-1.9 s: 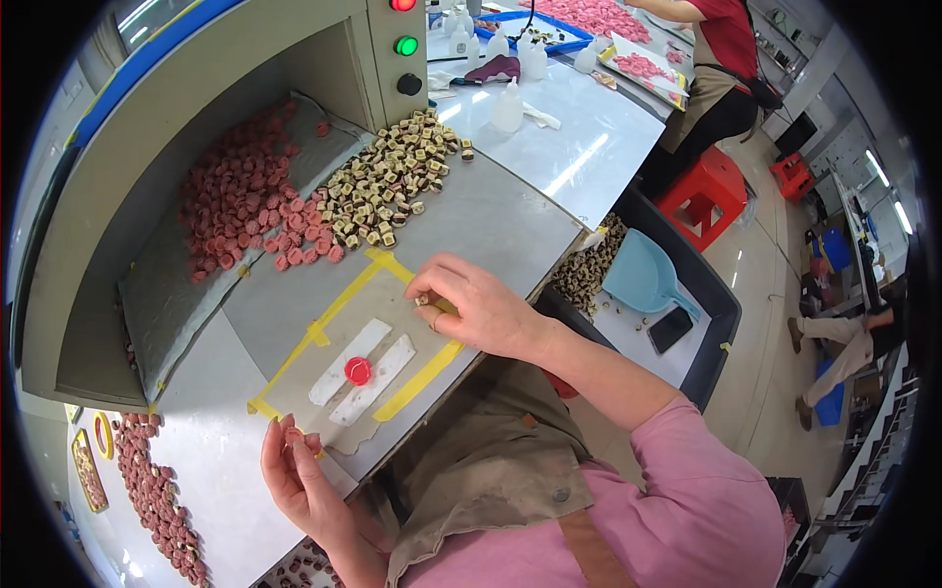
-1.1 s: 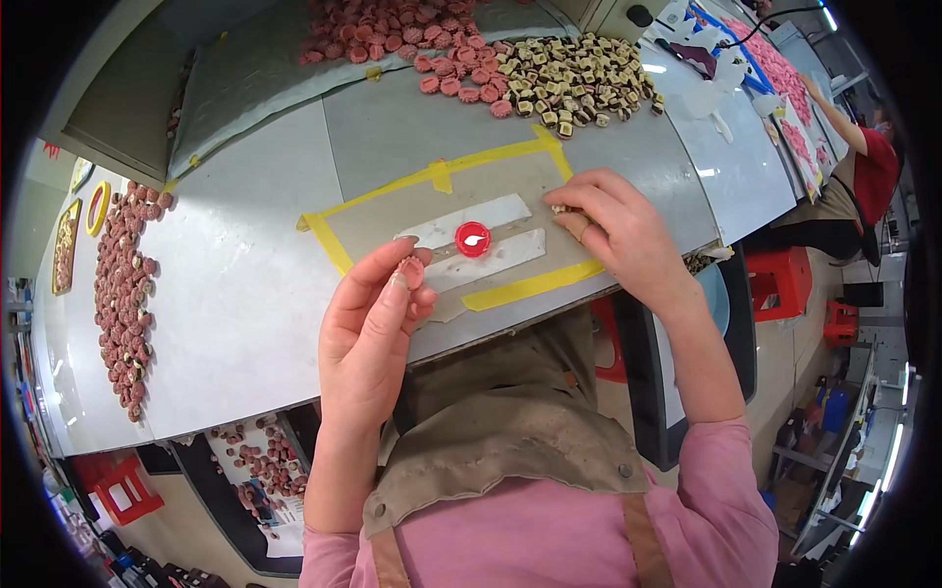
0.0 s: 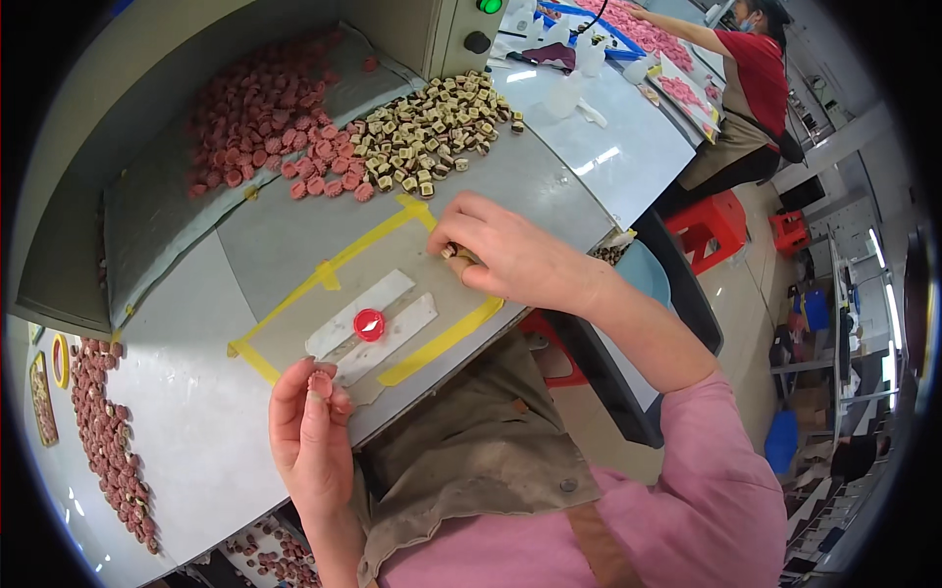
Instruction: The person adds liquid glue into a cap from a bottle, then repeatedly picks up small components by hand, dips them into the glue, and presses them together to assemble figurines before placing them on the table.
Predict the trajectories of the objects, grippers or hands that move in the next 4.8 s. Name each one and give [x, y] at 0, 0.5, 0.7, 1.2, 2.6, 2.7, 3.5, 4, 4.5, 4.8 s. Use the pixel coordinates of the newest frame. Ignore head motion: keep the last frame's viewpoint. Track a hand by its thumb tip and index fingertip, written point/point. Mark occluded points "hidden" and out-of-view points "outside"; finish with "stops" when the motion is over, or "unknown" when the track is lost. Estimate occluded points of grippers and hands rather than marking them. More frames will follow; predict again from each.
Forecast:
pink round figurine base: [321, 384] [318, 379] [315, 375] [301, 373] [316, 384] [325, 385] [342, 393] [309, 399] hidden hidden
cream and brown figurine piece: [449, 251] [426, 245] [428, 247] [406, 265] [323, 383] [328, 388] [347, 401] [314, 402] hidden hidden
left hand: [313, 399]/[302, 358] [313, 395]/[304, 358] [306, 391]/[301, 351] [289, 388]/[290, 347] [304, 387]/[320, 363] [310, 389]/[322, 364] [364, 403]/[323, 359] [313, 412]/[300, 392] [118, 397]/[96, 377] [213, 266]/[196, 228]
right hand: [462, 262]/[445, 247] [424, 260]/[430, 239] [421, 261]/[427, 235] [421, 269]/[412, 256] [334, 390]/[323, 371] [340, 398]/[331, 374] [358, 399]/[338, 381] [372, 406]/[357, 337] [462, 259]/[451, 234] [385, 207]/[373, 175]

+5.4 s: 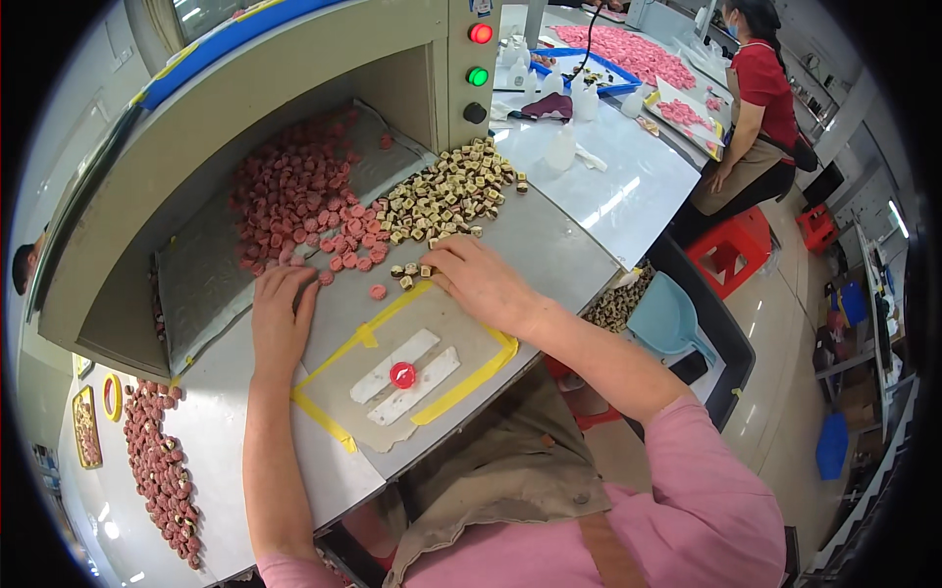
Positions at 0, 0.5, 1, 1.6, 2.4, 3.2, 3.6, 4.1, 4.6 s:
pink round figurine base: hidden hidden [277, 310] [340, 423] [341, 414] [354, 407] [356, 405] [371, 399] [389, 400]
cream and brown figurine piece: hidden hidden [445, 270] [471, 307] [468, 317] [392, 379] [393, 379] [387, 391] [398, 404]
left hand: [310, 289]/[309, 266] [325, 289]/[325, 276] [271, 325]/[273, 312] [337, 428]/[342, 414] [327, 425]/[327, 396] [343, 421]/[347, 389] [347, 420]/[348, 391] [368, 412]/[365, 384] [387, 415]/[375, 383]
right hand: [439, 281]/[425, 258] [431, 284]/[428, 273] [446, 281]/[440, 266] [466, 323]/[471, 307] [487, 322]/[470, 310] [404, 382]/[390, 371] [406, 383]/[393, 370] [397, 396]/[383, 386] [404, 415]/[391, 388]

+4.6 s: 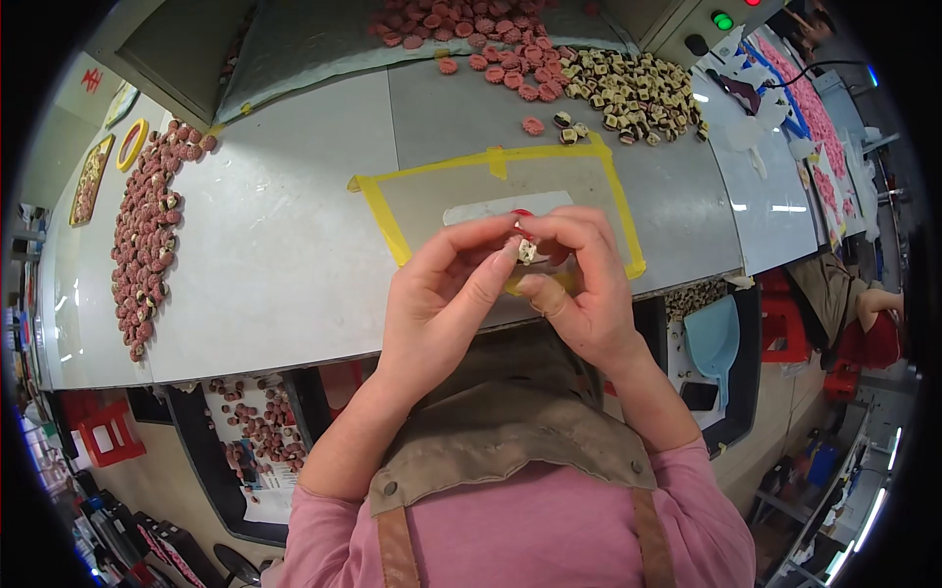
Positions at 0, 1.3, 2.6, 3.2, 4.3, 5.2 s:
pink round figurine base: hidden hidden hidden [400, 105] [437, 240] [448, 233]
cream and brown figurine piece: hidden hidden [639, 198] [625, 207] [610, 204] [594, 199]
left hand: [507, 259]/[508, 213] [190, 193]/[176, 172] [503, 76]/[500, 64] [399, 111]/[403, 95] [432, 251]/[434, 207] [432, 241]/[441, 200]
right hand: [529, 269]/[530, 229] [627, 135]/[640, 114] [631, 215]/[639, 196] [616, 223]/[625, 192] [612, 217]/[612, 202] [605, 212]/[602, 190]

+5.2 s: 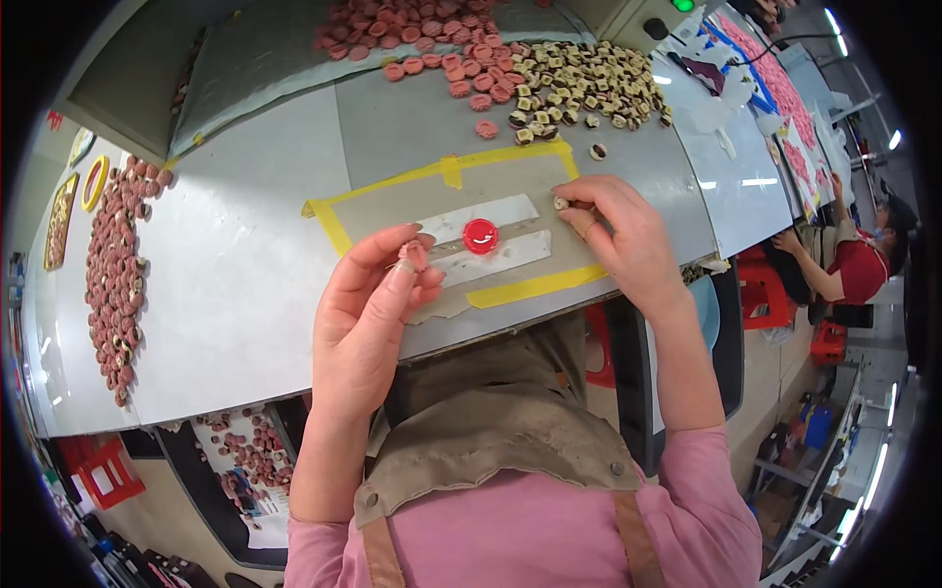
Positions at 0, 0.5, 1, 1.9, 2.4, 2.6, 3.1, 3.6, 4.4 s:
pink round figurine base: [414, 257] [409, 260] [415, 259] [432, 259] [434, 256] [438, 256] [458, 287] [410, 268] hidden
cream and brown figurine piece: [561, 203] [531, 207] [473, 234] [470, 242] [453, 250] [448, 259] [472, 290] [417, 270] hidden
left hand: [398, 268]/[403, 223] [393, 274]/[408, 229] [401, 277]/[411, 230] [417, 270]/[427, 235] [416, 264]/[431, 230] [428, 276]/[432, 240] [465, 299]/[426, 225] [418, 291]/[407, 242] [197, 150]/[197, 107]
right hand: [572, 215]/[568, 193] [552, 213]/[543, 195] [493, 243]/[480, 220] [489, 250]/[477, 231] [467, 257]/[457, 233] [450, 275]/[450, 243] [460, 305]/[459, 264] [471, 303]/[469, 253] [473, 241]/[466, 202]

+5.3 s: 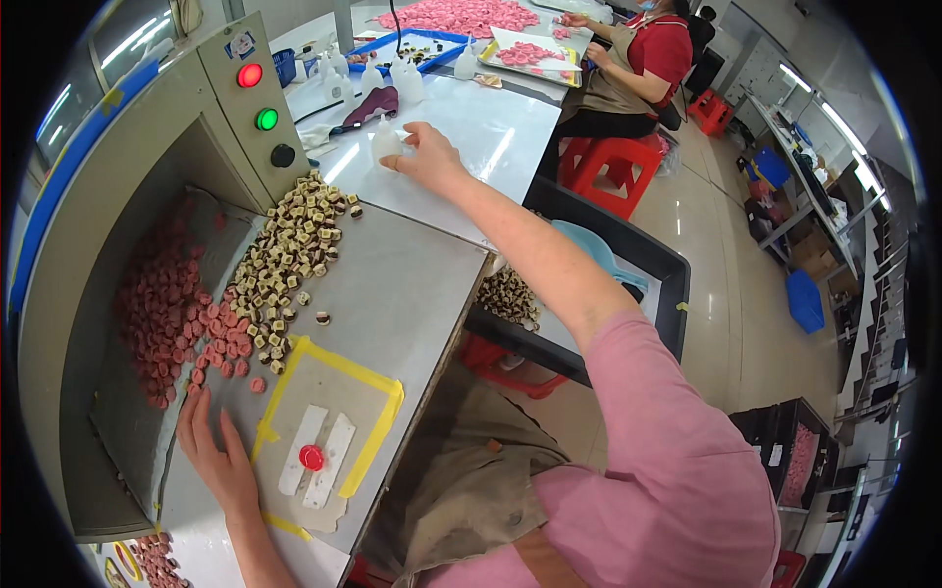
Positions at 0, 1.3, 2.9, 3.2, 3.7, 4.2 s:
translucent glue bottle: [387, 143] [357, 360] [415, 134] [415, 144] stops
left hand: [217, 418]/[202, 392] [232, 402]/[219, 381] [234, 404]/[213, 377] [218, 405]/[198, 383] [229, 404]/[223, 396] [212, 425]/[207, 412]
right hand: [382, 165]/[408, 129] [380, 384]/[356, 340] [395, 154]/[423, 125] [360, 207]/[362, 177] [330, 287]/[309, 269] [372, 365]/[356, 357]

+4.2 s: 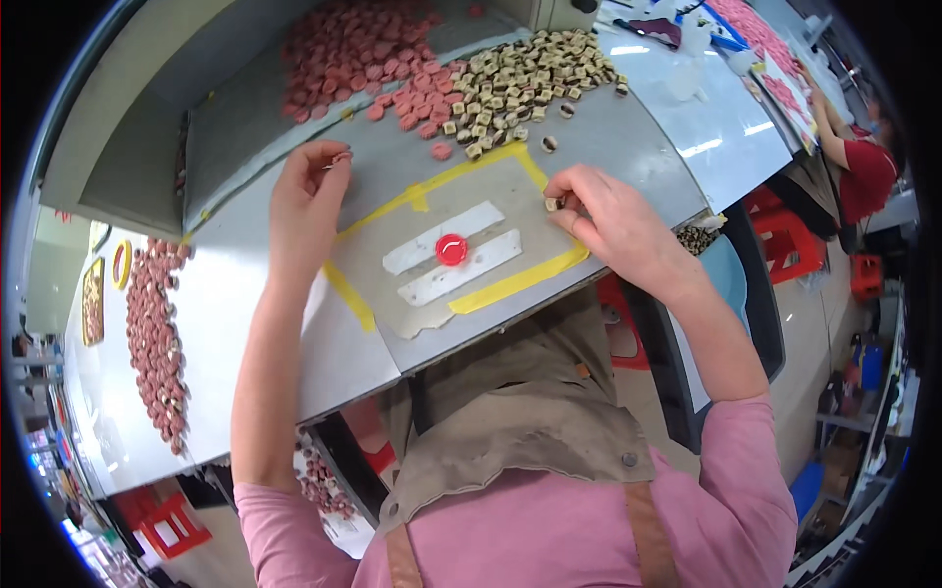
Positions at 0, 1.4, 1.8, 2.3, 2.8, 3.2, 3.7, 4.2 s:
pink round figurine base: [341, 157] [387, 285] [399, 285] [426, 281] [447, 306] [416, 293] hidden hidden
cream and brown figurine piece: [552, 204] [442, 257] [443, 252] [437, 281] [459, 305] [424, 296] hidden hidden
left hand: [340, 163]/[342, 150] [383, 300]/[383, 266] [392, 302]/[391, 270] [419, 301]/[418, 271] [448, 319]/[411, 256] [429, 314]/[412, 270] [164, 327]/[151, 309] [417, 138]/[408, 118]
right hand: [560, 212]/[552, 194] [463, 258]/[451, 241] [461, 259]/[453, 243] [446, 294]/[440, 267] [452, 327]/[443, 289] [484, 300]/[468, 266] [528, 194]/[518, 160] [467, 178]/[462, 159]

